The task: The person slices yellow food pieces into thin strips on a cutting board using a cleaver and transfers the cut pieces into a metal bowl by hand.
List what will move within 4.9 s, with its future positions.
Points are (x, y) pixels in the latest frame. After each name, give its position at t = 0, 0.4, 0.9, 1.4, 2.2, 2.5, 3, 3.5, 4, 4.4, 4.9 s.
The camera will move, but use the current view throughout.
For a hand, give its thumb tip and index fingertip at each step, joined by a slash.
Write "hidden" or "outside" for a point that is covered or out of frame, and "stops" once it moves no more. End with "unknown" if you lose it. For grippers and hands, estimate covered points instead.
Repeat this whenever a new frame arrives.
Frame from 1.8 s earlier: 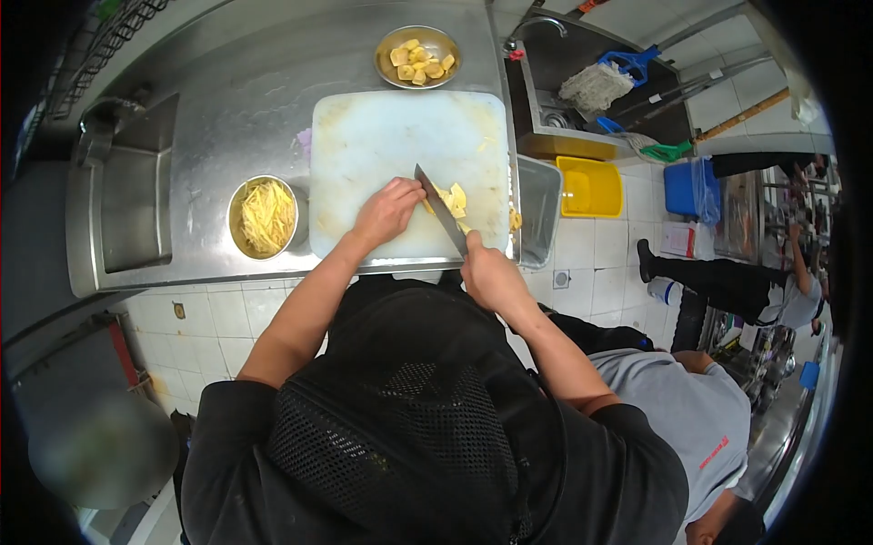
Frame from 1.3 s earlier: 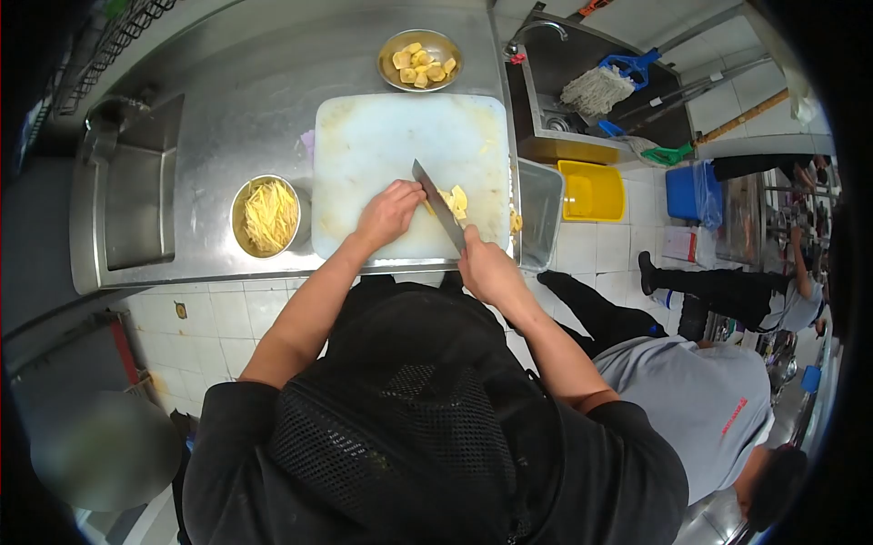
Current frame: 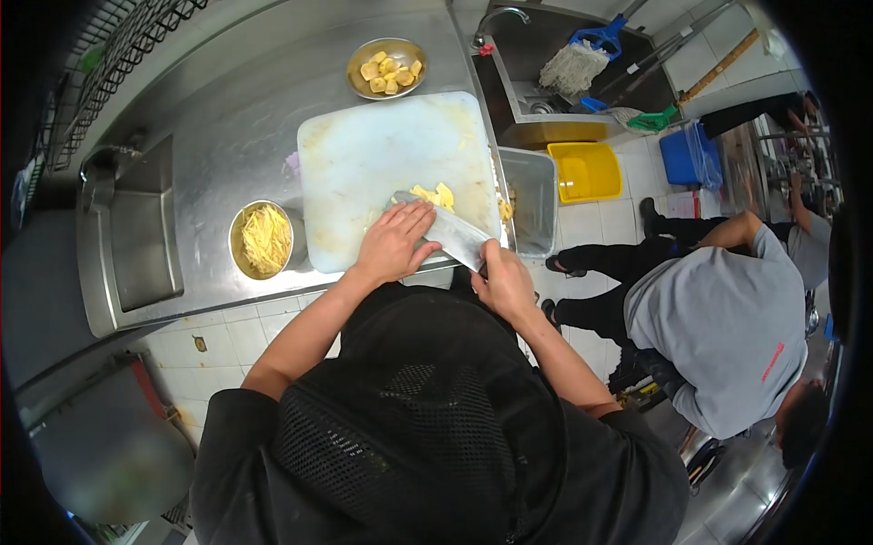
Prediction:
steel cleaver with dark handle: (454, 236) (496, 242) (458, 155) (443, 146) stops
left hand: (435, 238)/(432, 207) (426, 216)/(420, 175) (436, 228)/(444, 187) (423, 220)/(420, 186) (425, 215)/(422, 187) (429, 216)/(422, 182) (432, 211)/(431, 183) (426, 214)/(433, 185) (424, 208)/(434, 183) stops
right hand: (473, 271)/(486, 251) (515, 293)/(527, 284) (472, 190)/(480, 172) (438, 209)/(451, 189) (437, 193)/(440, 191) (427, 187)/(434, 189) (454, 220)/(459, 210) (444, 218)/(450, 206) (452, 200)/(461, 195) (440, 188)/(446, 187) (440, 184)/(442, 179)

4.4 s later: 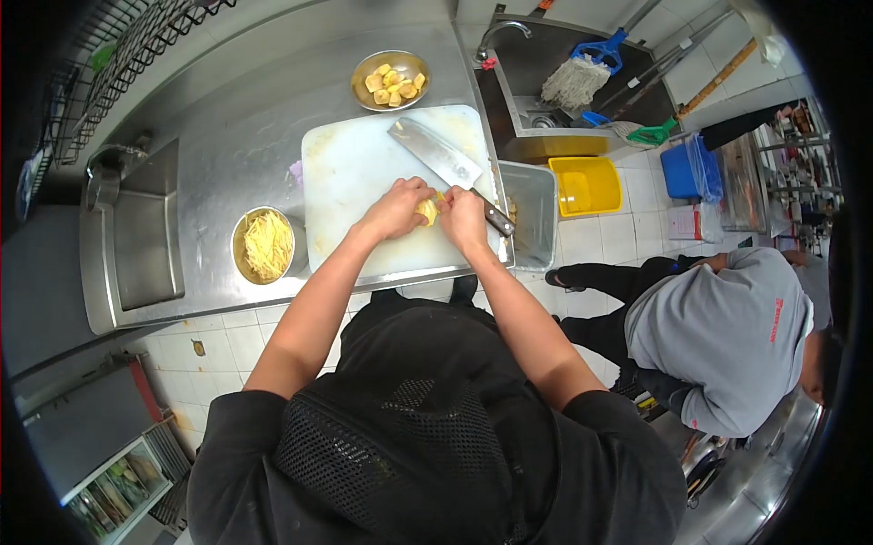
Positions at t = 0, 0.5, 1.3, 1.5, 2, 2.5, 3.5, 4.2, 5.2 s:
steel cleaver with dark handle: (443, 158) (443, 158) (443, 158) (443, 158) (443, 158) (443, 184) (433, 194) (423, 177) (420, 171)
left hand: (422, 221)/(435, 190) (425, 223)/(435, 190) (425, 220)/(426, 204) (423, 217)/(424, 201) (417, 213)/(420, 200) (421, 216)/(431, 204) stops
right hand: (440, 200)/(445, 199) (440, 196)/(442, 191) (445, 197)/(446, 198) (440, 199)/(443, 199) (453, 199)/(467, 193) (467, 220)/(479, 204) (458, 230)/(461, 225) (452, 221)/(450, 216) (447, 222)/(449, 217)

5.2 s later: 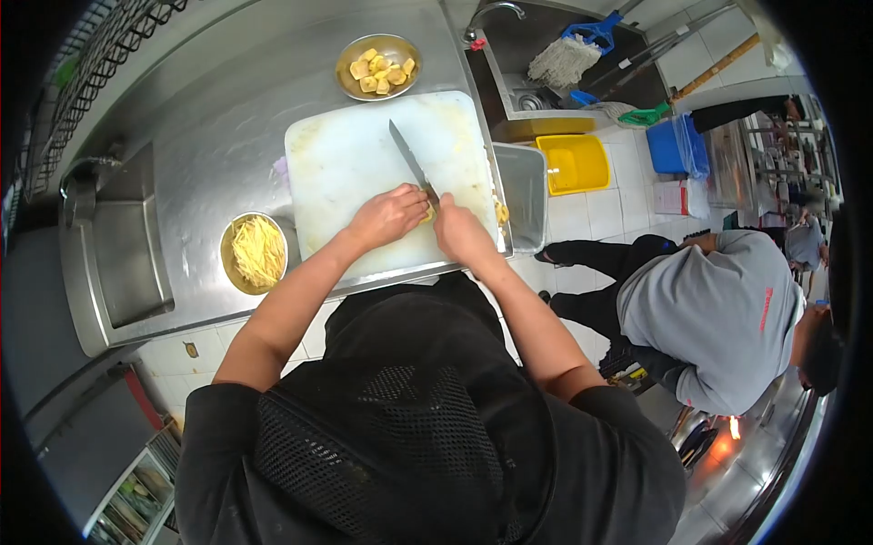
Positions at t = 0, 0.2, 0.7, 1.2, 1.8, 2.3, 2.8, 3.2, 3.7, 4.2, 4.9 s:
steel cleaver with dark handle: (415, 163) (419, 180) (422, 178) (417, 166) (421, 187) (419, 190) (412, 178) (414, 188) (411, 183) (411, 188) (405, 172)
left hand: (421, 213)/(425, 203) (422, 212)/(424, 203) (421, 210)/(424, 202) (421, 217)/(423, 209) (410, 208)/(417, 201) (409, 208)/(417, 201) (408, 212)/(415, 205) (409, 208)/(416, 200) (400, 212)/(411, 204) stops
right hand: (445, 217)/(447, 210) (448, 230)/(451, 224) (447, 222)/(448, 215) (445, 217)/(445, 210) (448, 241)/(448, 234) (445, 234)/(443, 228) (440, 225)/(439, 218) (441, 239)/(440, 230) (440, 238)/(440, 229) (437, 239)/(437, 232) (432, 219)/(431, 211)

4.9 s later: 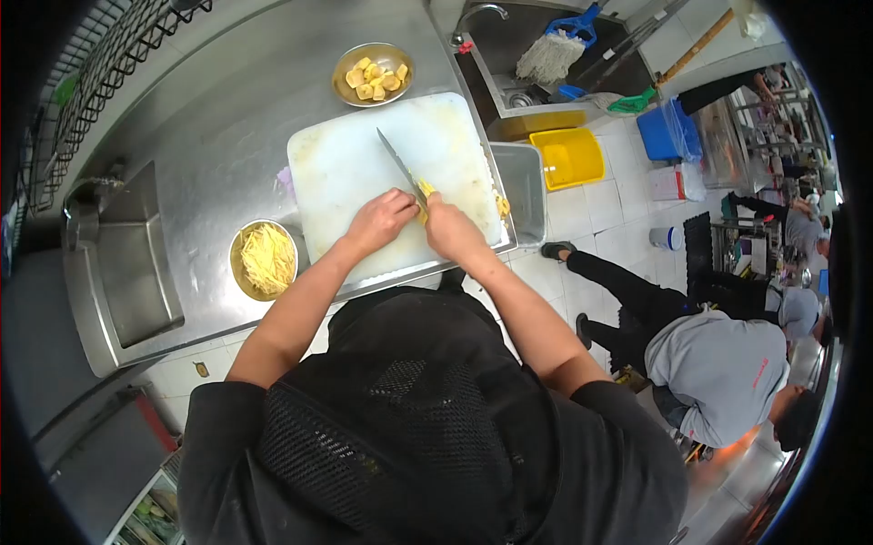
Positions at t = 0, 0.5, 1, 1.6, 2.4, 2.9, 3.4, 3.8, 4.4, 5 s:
steel cleaver with dark handle: (406, 172) (412, 187) (405, 173) (407, 176) (407, 184) (408, 184) (413, 188) (411, 182) (421, 163) (415, 217)
left hand: (404, 217)/(415, 209) (404, 208)/(411, 200) (406, 213)/(413, 207) (405, 211)/(413, 203) (402, 213)/(413, 205) (404, 213)/(413, 205) (406, 214)/(415, 206) (405, 214)/(414, 206) (411, 210)/(416, 202) (466, 266)/(465, 216)
right hand: (436, 215)/(434, 208) (438, 226)/(437, 218) (435, 222)/(433, 215) (437, 225)/(435, 218) (434, 234)/(434, 224) (432, 225)/(431, 219) (444, 233)/(447, 224) (442, 223)/(440, 217) (447, 202)/(449, 189) (474, 233)/(475, 226)

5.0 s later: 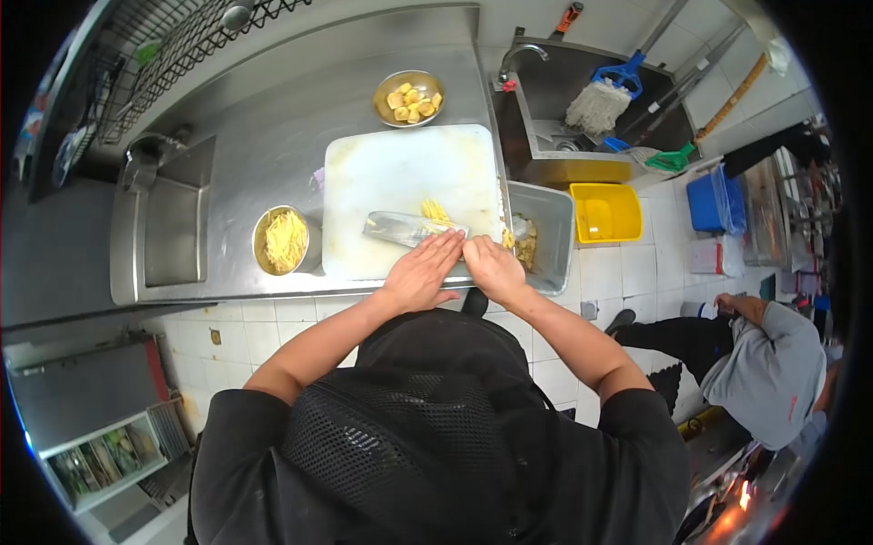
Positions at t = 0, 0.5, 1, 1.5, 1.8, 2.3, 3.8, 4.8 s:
steel cleaver with dark handle: (416, 232) (502, 254) (487, 238) (363, 255) (401, 226) (452, 226) (449, 222) (444, 216)
bunch of cut yellow ginger: (436, 215) (432, 210) (441, 214) (306, 237) (288, 235) hidden hidden hidden
yellow ginger chunk: hidden hidden hidden hidden hidden hidden (402, 97) (432, 224)
left hand: (456, 288)/(462, 239) (467, 276)/(449, 204) (462, 211)/(421, 182) (299, 204)/(289, 195) (273, 223)/(269, 218) (270, 228)/(269, 225) (397, 98)/(406, 94) (427, 216)/(429, 210)
right hand: (470, 258)/(471, 251) (549, 274)/(549, 270) (508, 263)/(506, 275) (383, 249)/(395, 259) (436, 242)/(445, 245) (486, 248)/(494, 251) (471, 255)/(477, 254) (465, 261)/(471, 253)

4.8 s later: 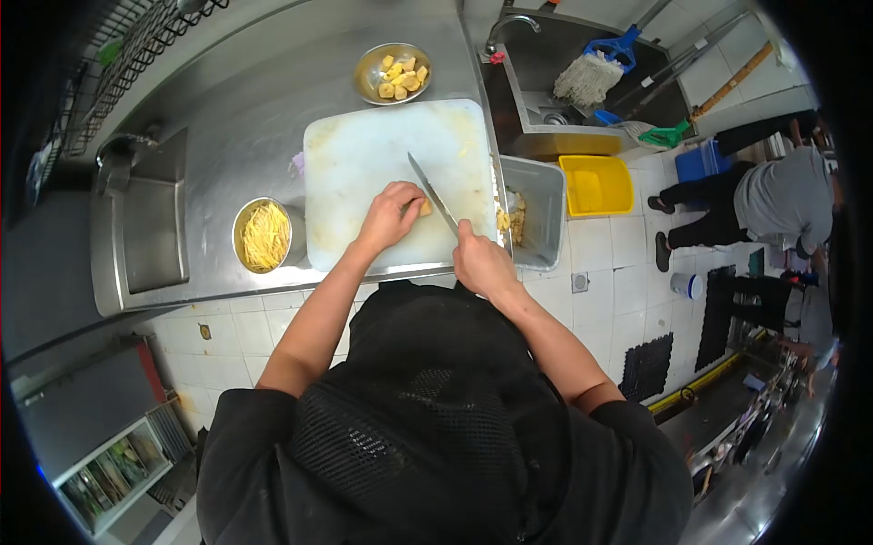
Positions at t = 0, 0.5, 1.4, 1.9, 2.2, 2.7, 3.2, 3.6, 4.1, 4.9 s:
right hand: (461, 246)/(466, 237) (456, 244)/(462, 234) (453, 243)/(459, 233) (453, 234)/(458, 226) (466, 260)/(472, 249) (455, 249)/(456, 238) (453, 244)/(456, 232) (449, 239)/(452, 223) (453, 246)/(456, 234) (457, 266)/(467, 252)

